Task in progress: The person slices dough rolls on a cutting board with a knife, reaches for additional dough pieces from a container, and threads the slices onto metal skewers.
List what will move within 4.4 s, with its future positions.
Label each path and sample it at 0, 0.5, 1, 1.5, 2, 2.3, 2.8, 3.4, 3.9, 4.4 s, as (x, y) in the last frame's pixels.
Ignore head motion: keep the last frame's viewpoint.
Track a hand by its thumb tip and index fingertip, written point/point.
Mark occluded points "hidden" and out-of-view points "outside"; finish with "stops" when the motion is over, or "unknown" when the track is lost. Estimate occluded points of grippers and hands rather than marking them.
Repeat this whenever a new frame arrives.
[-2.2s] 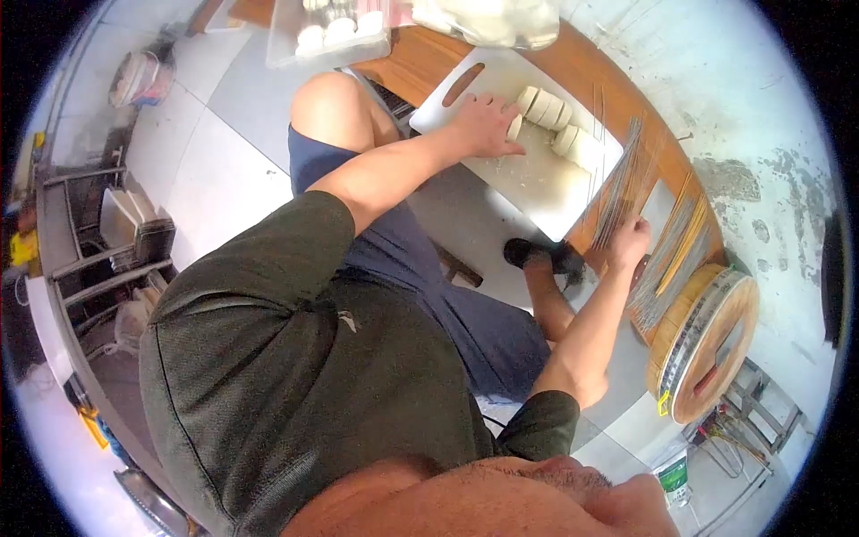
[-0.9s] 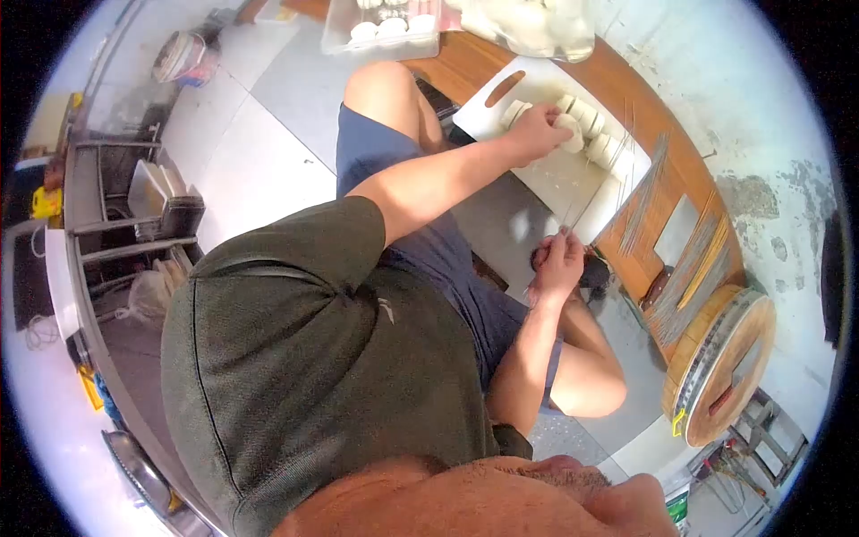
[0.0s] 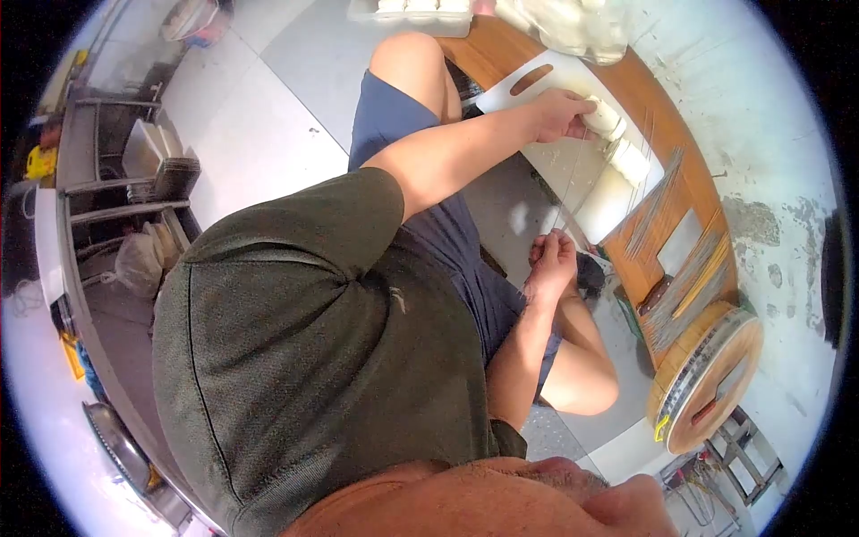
round white dough slice: (600, 117) (601, 121) (595, 161) (608, 170) (605, 166) (592, 163) stops
round white dough slice: hidden hidden (562, 118) (569, 120) (593, 110) (594, 110) (599, 112) (601, 115) stops
left hand: (593, 104)/(597, 108) (595, 111)/(596, 116) (593, 152)/(591, 157) (559, 137)/(567, 116) (587, 115)/(584, 100) (588, 100)/(590, 101) (597, 103)/(599, 107) (598, 103)/(602, 109) (599, 106)/(602, 110) (600, 112)/(603, 117)
right hand: (555, 234)/(552, 231) (549, 231)/(547, 228) (559, 221)/(555, 224) (572, 230)/(568, 230) (569, 232)/(568, 229) (564, 231)/(562, 229) stops

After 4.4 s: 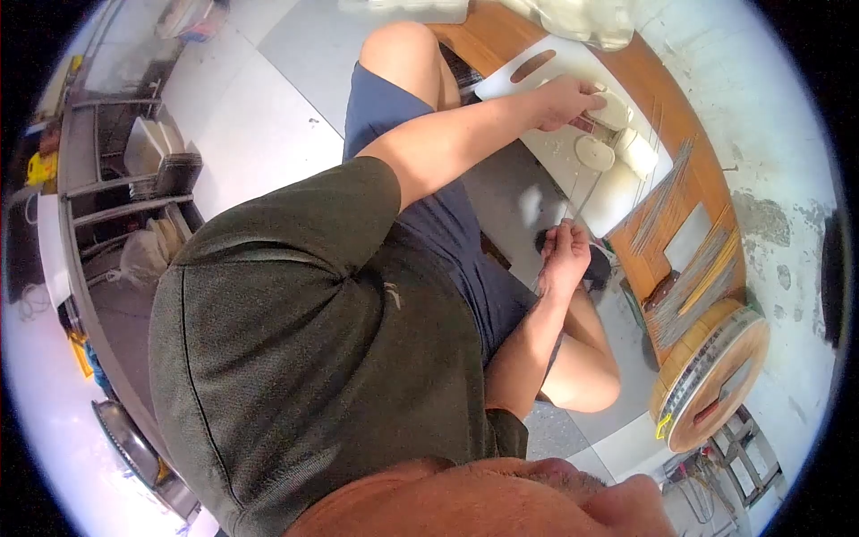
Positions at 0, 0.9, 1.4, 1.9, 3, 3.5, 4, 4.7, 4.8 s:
bunch of thin metal skewers: (585, 191) (587, 190) (588, 190) (590, 189) (587, 166) stops
round white dough slice: (595, 153) (596, 164) (597, 167) (596, 165) (589, 104) (587, 89) (587, 90) (593, 103) (595, 108)
round white dough slice: (608, 110) (606, 138) (607, 140) (602, 140) (590, 78) (588, 61) (589, 62) (595, 77) (598, 83)
left hand: (605, 101)/(608, 106) (604, 137)/(605, 133) (606, 149)/(605, 134) (606, 152)/(607, 139) (599, 92)/(595, 80) (596, 74)/(596, 63) (598, 75)/(596, 66) (601, 93)/(596, 82) (604, 100)/(600, 87)
right hand: (564, 226)/(560, 226) (572, 219)/(567, 220) (571, 212)/(567, 212) (571, 210)/(565, 213) (567, 223)/(567, 222) (561, 223)/(561, 222) (561, 224)/(561, 223) (560, 219)/(559, 219) (558, 217)/(557, 217)

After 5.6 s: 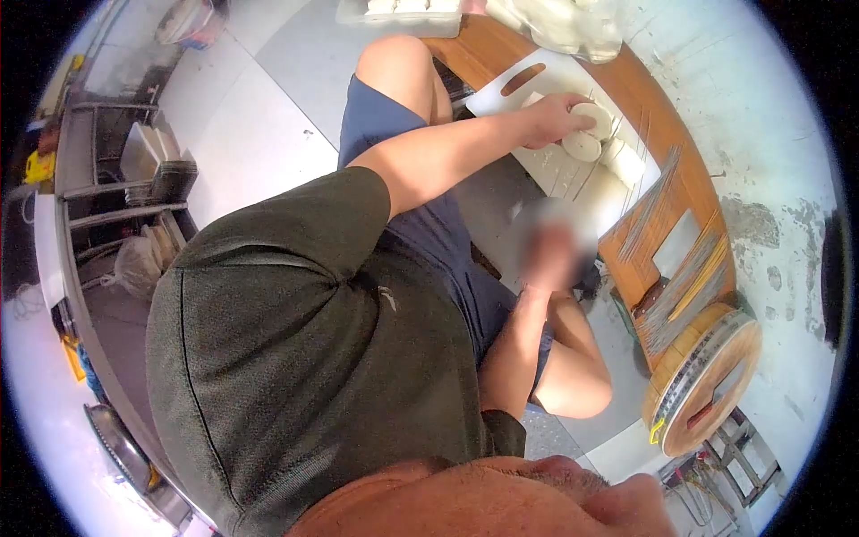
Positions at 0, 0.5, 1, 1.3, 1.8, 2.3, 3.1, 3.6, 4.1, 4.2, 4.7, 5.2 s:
bunch of thin metal skewers: (574, 181) (574, 194) (571, 192) (573, 191) (578, 193) (586, 199) (577, 198) (562, 192) stops
round white dough slice: (581, 146) (577, 169) (578, 159) (577, 162) (577, 165) (590, 174) (571, 179) stops
round white dough slice: (591, 122) (589, 144) (587, 133) (586, 135) (585, 140) (600, 154) (577, 159) stops
round white dough slice: (529, 105) (529, 105) (529, 105) (529, 105) (529, 105) (529, 105) (525, 112) (561, 102) (568, 95) (569, 94) (572, 95) (576, 99)
left hand: (596, 126)/(595, 110) (594, 148)/(593, 135) (591, 139)/(586, 120) (588, 140)/(589, 128) (589, 144)/(591, 135) (551, 124)/(534, 90) (541, 133)/(532, 109) (560, 99)/(559, 99) (559, 83)/(545, 71) (558, 82)/(545, 71) (560, 84)/(560, 79) (563, 87)/(572, 88)
right hand: (550, 222)/(547, 222) (553, 220)/(549, 220) (546, 221)/(546, 226) (547, 223)/(549, 230) (547, 221)/(550, 228) (562, 226)/(564, 232) (564, 238)/(567, 241) (543, 230)/(543, 231) (538, 227)/(536, 225) stops

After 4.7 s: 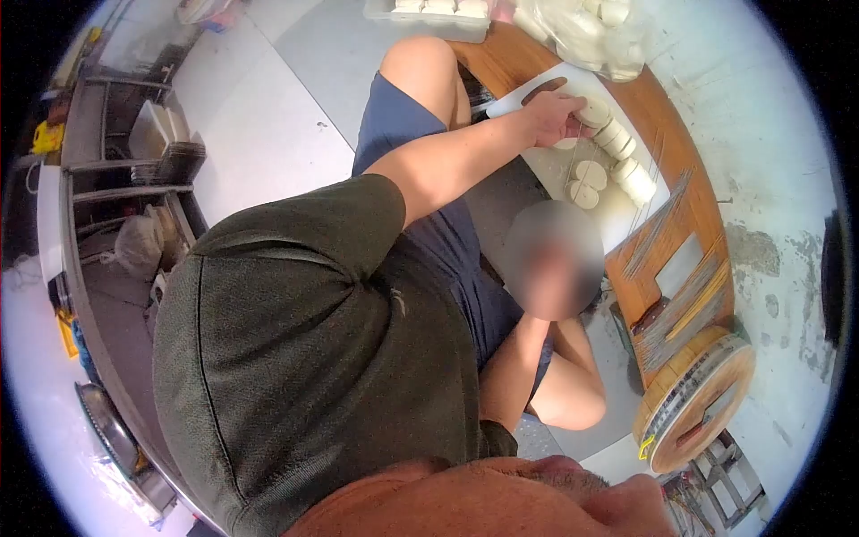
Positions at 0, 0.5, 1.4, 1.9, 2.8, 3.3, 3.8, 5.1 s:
round white dough slice: (593, 113) (597, 117) (609, 172) (613, 176) (580, 163) (582, 164) (585, 162) (590, 147)
round white dough slice: (565, 140) (565, 140) (579, 147) (584, 150) (593, 112) (595, 112) (597, 127) (598, 125)
left hand: (583, 101)/(581, 95) (585, 104)/(593, 105) (593, 149)/(584, 148) (572, 156)/(573, 137) (584, 102)/(564, 82) (589, 102)/(571, 89) (594, 122)/(592, 123) (596, 132)/(599, 126)
right hand: (549, 240)/(547, 240) (550, 240)/(545, 239) (567, 236)/(563, 237) (570, 238)/(565, 239) (549, 237)/(547, 235) (549, 237)/(546, 235) (552, 233)/(547, 232) (564, 237)/(565, 233)

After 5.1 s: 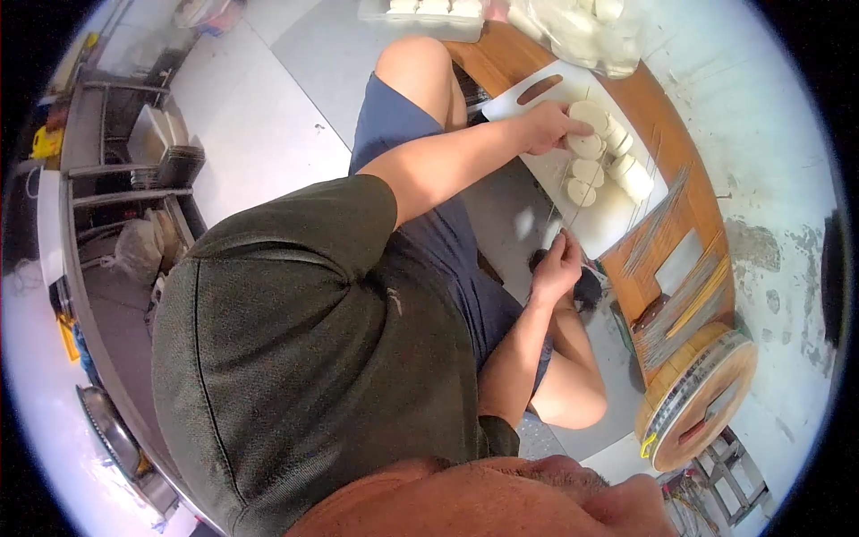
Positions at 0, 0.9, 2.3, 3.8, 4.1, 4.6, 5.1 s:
bunch of thin metal skewers: (569, 200) (565, 187) (566, 190) (574, 206) (571, 206) (569, 209) (577, 215)
round white dough slice: (585, 144) (582, 121) (585, 132) (580, 188) (578, 188) (576, 193) (575, 167)
round white dough slice: (588, 118) (584, 96) (586, 108) (591, 166) (588, 167) (585, 172) (580, 148)
left hand: (591, 129)/(594, 123) (588, 107)/(590, 96) (591, 121)/(591, 105) (596, 171)/(599, 160) (592, 173)/(595, 161) (587, 178)/(591, 165) (586, 180)/(575, 140)

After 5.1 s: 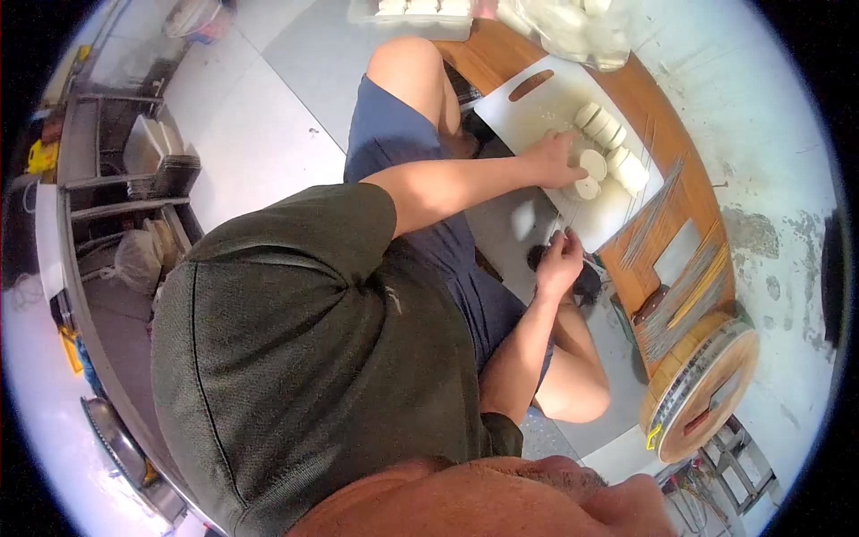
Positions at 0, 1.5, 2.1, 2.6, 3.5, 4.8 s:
bunch of thin metal skewers: (573, 209) (577, 143) (456, 10) outside outside outside
round white dough slice: (587, 187) (598, 105) hidden hidden hidden outside
round white dough slice: (592, 165) (606, 70) hidden hidden hidden outside
round white dough slice: (569, 161) (582, 92) hidden hidden hidden outside
round white dough slice: (573, 142) (578, 59) outside outside outside outside
left hand: (581, 174)/(569, 134) (605, 83)/(592, 72) outside outside outside outside
right hand: (558, 232)/(567, 230) (560, 197)/(590, 177) (568, 211)/(589, 207) (552, 208)/(567, 204) stops

